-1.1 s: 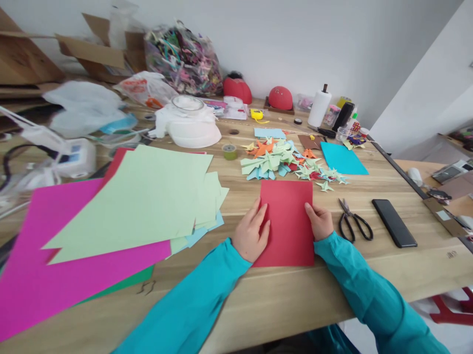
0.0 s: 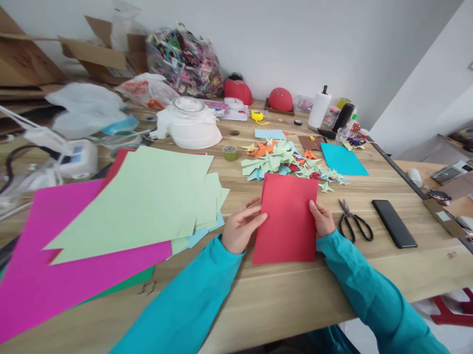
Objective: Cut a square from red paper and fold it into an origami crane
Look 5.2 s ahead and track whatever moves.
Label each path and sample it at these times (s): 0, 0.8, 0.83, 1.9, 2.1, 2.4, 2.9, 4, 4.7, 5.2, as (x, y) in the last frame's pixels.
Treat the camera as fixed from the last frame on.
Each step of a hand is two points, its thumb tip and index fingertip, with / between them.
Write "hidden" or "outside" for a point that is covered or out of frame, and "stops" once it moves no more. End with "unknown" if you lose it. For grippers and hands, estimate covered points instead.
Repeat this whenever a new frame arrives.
red paper sheet: (287, 218) (291, 215) (293, 214) (293, 223) (289, 219) (272, 194) (276, 194) (287, 217) (288, 227) (287, 230)
red paper sheet: hidden (243, 202) (242, 203) (196, 219) stops
left hand: (268, 214)/(268, 208) (232, 212)/(242, 194) (226, 213)/(238, 194) (279, 209)/(268, 188) (276, 214)/(266, 195) (258, 202)/(245, 197) (263, 207)/(253, 196) (280, 218)/(272, 206) (280, 245)/(281, 225) (280, 248)/(287, 231)
right hand: (310, 202)/(305, 201) (308, 203)/(304, 203) (309, 203)/(305, 203) (311, 204)/(305, 203) (314, 200)/(308, 195) (312, 203)/(307, 194) (316, 204)/(316, 184) (305, 208)/(310, 200) (299, 217)/(307, 213) (299, 218)/(307, 215)

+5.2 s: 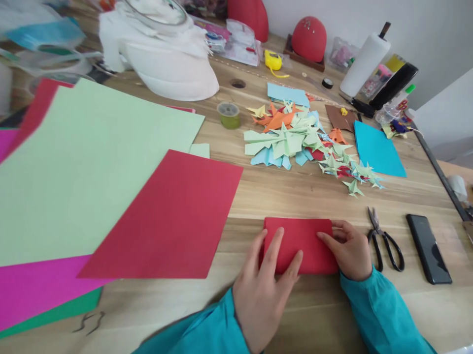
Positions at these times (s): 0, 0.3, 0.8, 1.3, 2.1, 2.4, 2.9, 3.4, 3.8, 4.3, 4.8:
left hand: (289, 272)/(303, 253) (297, 282)/(310, 260) (292, 275)/(306, 251) (292, 275)/(305, 252) (295, 278)/(304, 253) (292, 278)/(301, 254) (297, 280)/(303, 255) stops
right hand: (318, 231)/(325, 223) (317, 233)/(325, 229) (316, 232)/(323, 228) (317, 233)/(323, 228) (322, 230)/(322, 234) (321, 230)/(323, 237) (320, 231)/(324, 237) (324, 228)/(328, 236) (325, 241)/(324, 226) (322, 242)/(322, 227) (322, 243)/(320, 229)

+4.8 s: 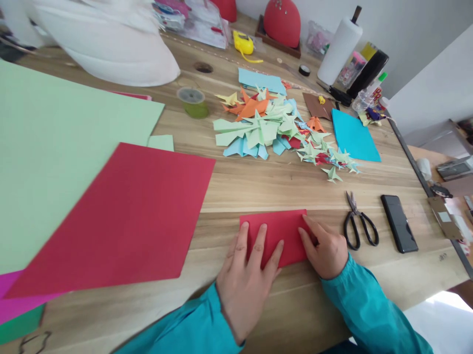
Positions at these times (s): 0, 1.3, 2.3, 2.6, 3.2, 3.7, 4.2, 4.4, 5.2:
right hand: (303, 229)/(302, 216) (304, 232)/(306, 216) (304, 234)/(304, 221) (305, 232)/(306, 219) (306, 232)/(303, 220) (305, 233)/(305, 217) (306, 231)/(306, 216) (302, 232)/(306, 215) (296, 238)/(307, 215)

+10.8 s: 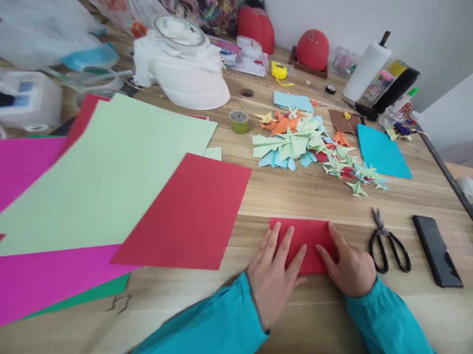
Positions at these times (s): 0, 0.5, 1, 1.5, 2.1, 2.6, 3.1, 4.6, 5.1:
left hand: (302, 276)/(306, 244) (288, 261)/(298, 240) (263, 265)/(283, 242) (262, 262)/(281, 240) (260, 262)/(280, 241) (261, 261)/(282, 240) (262, 259)/(286, 243) (275, 255)/(288, 237) (310, 305)/(317, 259)

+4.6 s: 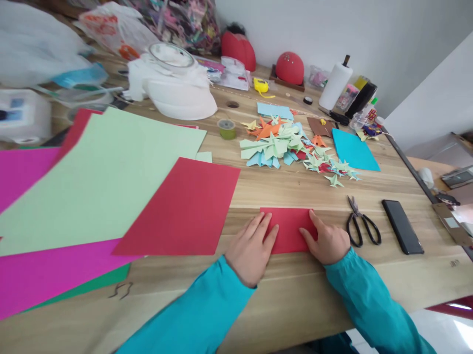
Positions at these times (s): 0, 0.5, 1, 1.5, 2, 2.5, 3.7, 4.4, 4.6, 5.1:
red paper sheet: (287, 229) (286, 228) (287, 229) (287, 228) (288, 228) (290, 230) (278, 197) (278, 197) (287, 195) (282, 206)
left hand: (264, 240)/(276, 226) (298, 279)/(302, 241) (290, 281)/(302, 249) (307, 280)/(318, 244) (308, 285)/(320, 249) (264, 301)/(273, 252) (280, 211)/(283, 208) (285, 213)/(291, 208) (280, 210)/(282, 207) (278, 200)/(266, 177)
right hand: (304, 229)/(312, 211) (304, 228)/(311, 210) (303, 228)/(310, 211) (310, 210)/(313, 223) (309, 212)/(313, 224) (311, 212)/(314, 225) (295, 212)/(291, 213) (294, 212)/(287, 212) (303, 207)/(296, 206) (311, 206)/(302, 208)

